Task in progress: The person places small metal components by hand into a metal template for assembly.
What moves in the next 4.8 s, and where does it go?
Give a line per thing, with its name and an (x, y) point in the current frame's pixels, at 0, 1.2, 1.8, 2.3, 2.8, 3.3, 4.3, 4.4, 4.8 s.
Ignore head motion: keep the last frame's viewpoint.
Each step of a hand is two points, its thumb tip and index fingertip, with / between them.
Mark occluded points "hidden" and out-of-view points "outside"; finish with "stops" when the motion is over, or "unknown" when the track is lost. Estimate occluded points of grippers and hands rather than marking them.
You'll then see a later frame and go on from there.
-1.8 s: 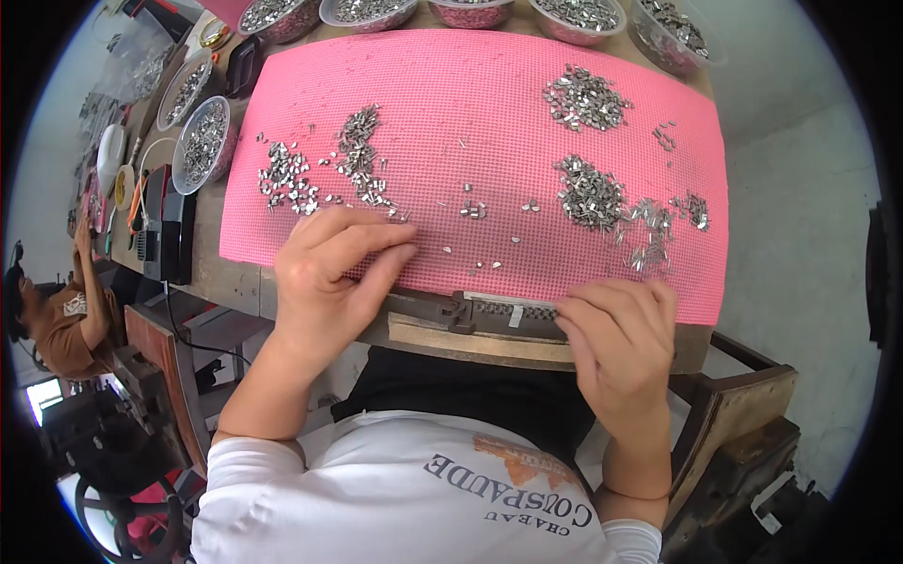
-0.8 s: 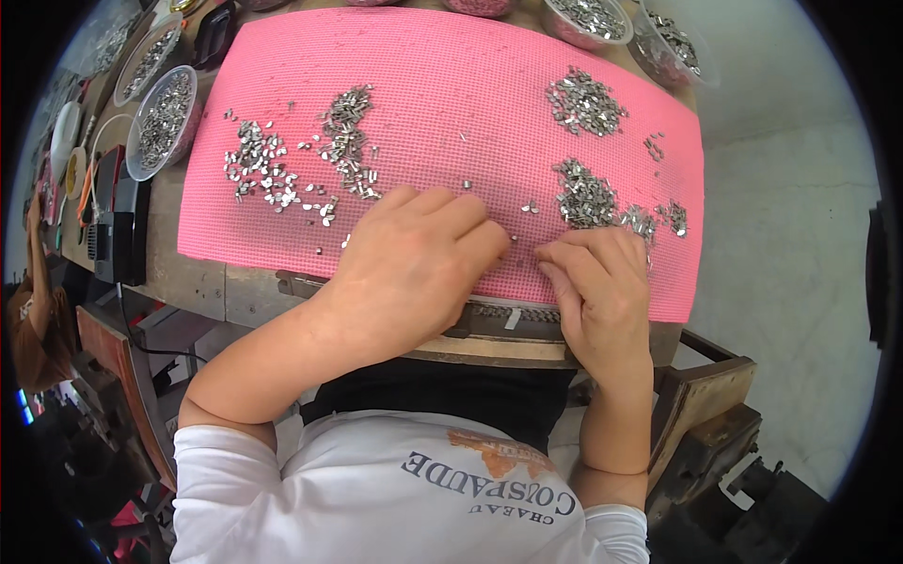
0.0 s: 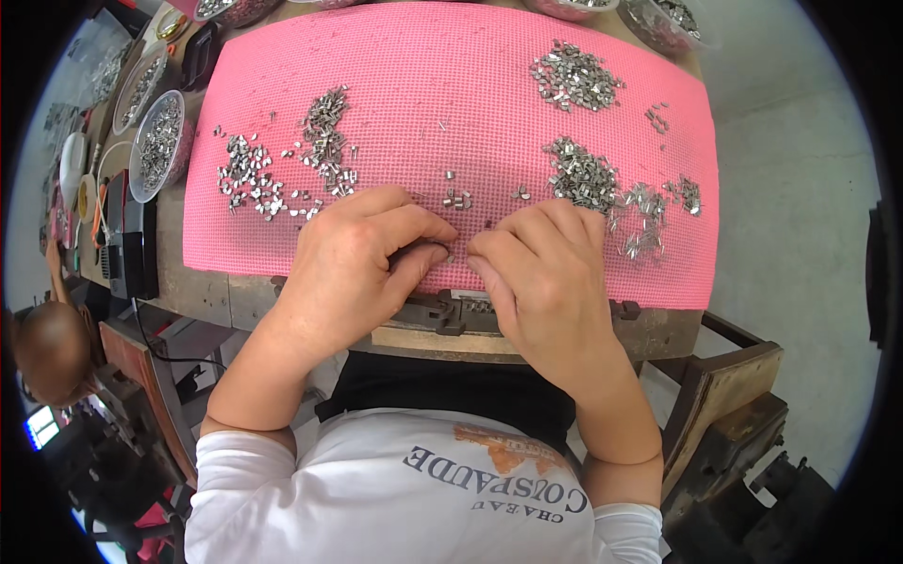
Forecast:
left hand: (427, 254)/(438, 234) (430, 263)/(437, 253) (401, 218)/(417, 196) (263, 255)/(258, 235) (294, 215)/(284, 204) (317, 218)/(308, 209) (291, 238)/(282, 224) (292, 241)/(283, 229) (374, 291)/(373, 279)
right hand: (483, 261)/(482, 252) (552, 254)/(557, 249) (595, 434)/(595, 407) (565, 548)/(561, 521) (366, 241)/(350, 231) (351, 224)/(341, 213) (337, 216)/(333, 206) (355, 228)/(348, 217) (559, 314)/(563, 304)

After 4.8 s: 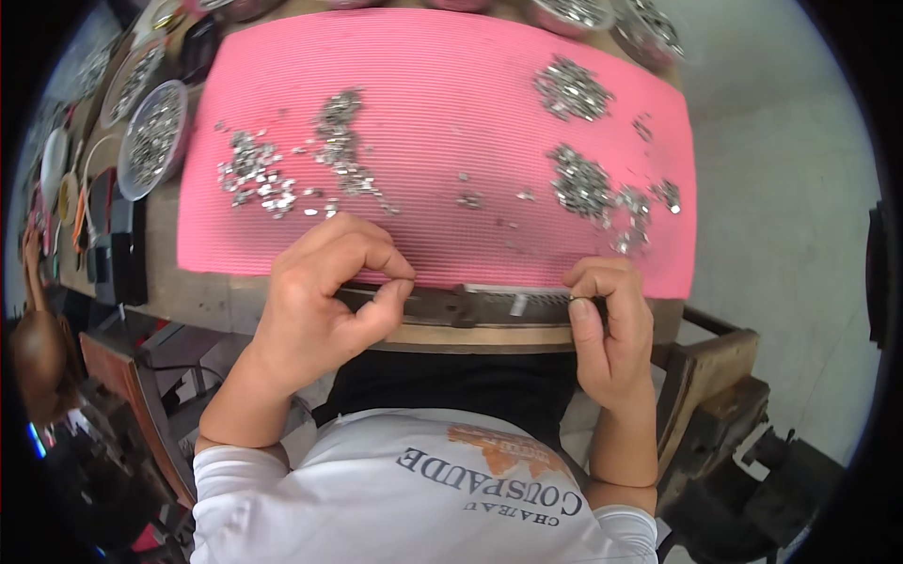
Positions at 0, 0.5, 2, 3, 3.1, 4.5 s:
left hand: (396, 287)/(397, 274) (509, 315)/(524, 302) (306, 226)/(291, 219) (290, 239)/(279, 223) (290, 241)/(279, 225) (255, 211)/(252, 205)
right hand: (568, 302)/(573, 293) (545, 317)/(554, 303) (406, 259)/(386, 242) (331, 201)/(319, 195) (329, 200)/(318, 194) (588, 304)/(594, 293)

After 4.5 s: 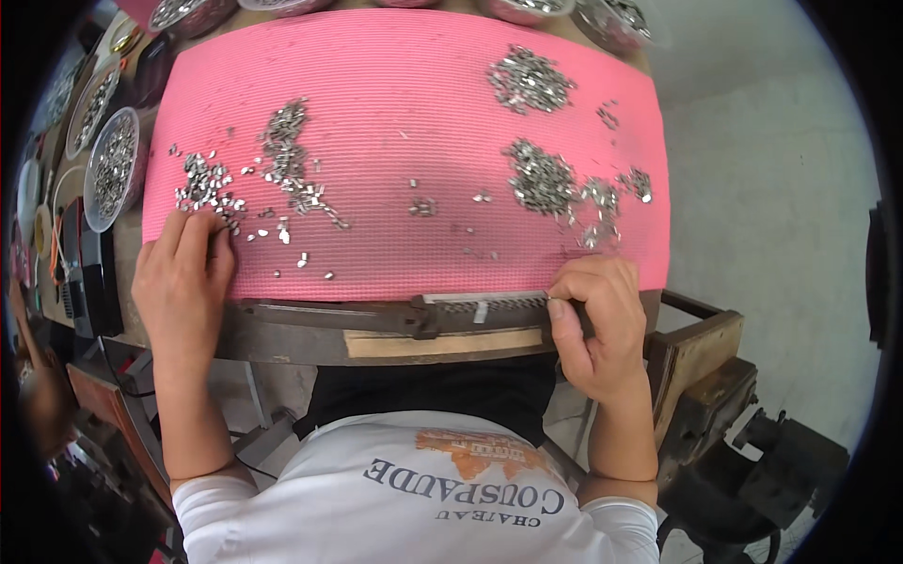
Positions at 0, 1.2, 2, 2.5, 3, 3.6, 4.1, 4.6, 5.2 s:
left hand: (212, 235)/(208, 230) (489, 318)/(510, 308) (485, 323)/(499, 307) (485, 321)/(507, 303) (490, 318)/(509, 310) (490, 317)/(509, 290) (528, 341)/(553, 311) unknown
right hand: (554, 303)/(558, 292) (541, 327)/(544, 303) (532, 320)/(544, 310) (528, 319)/(537, 305) (552, 313)/(570, 295) (540, 309)/(553, 293) (564, 316)/(573, 295) (603, 402)/(639, 383) (494, 267)/(492, 259)

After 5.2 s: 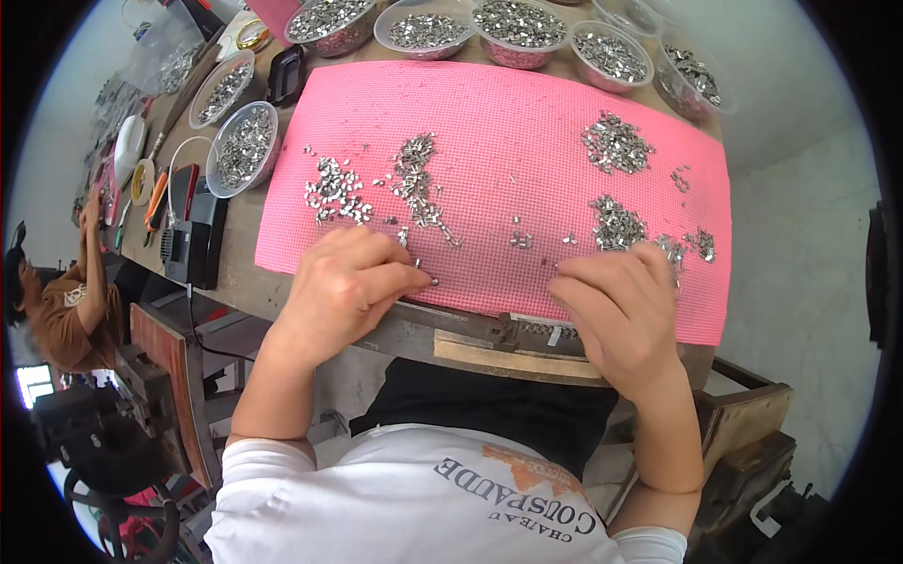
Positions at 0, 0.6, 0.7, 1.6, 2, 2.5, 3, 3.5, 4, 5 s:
small silver metal link: (433, 281) (443, 273) (444, 272) hidden hidden (450, 267) hidden hidden hidden hidden
left hand: (407, 287)/(416, 279) (437, 280)/(443, 269) (431, 281)/(434, 263) (428, 277)/(435, 270) (436, 280)/(441, 267) (437, 270)/(440, 254) (440, 272)/(446, 267) (535, 343)/(554, 335) (526, 346)/(545, 328) (534, 339)/(566, 309)
right hand: (565, 297)/(563, 288) (541, 258)/(540, 248) (544, 257)/(543, 246) (540, 244)/(534, 230) (535, 239)/(531, 225) (524, 224)/(527, 219) (609, 318)/(607, 311) (578, 341)/(579, 328) (574, 348)/(577, 329) (566, 350)/(572, 324)

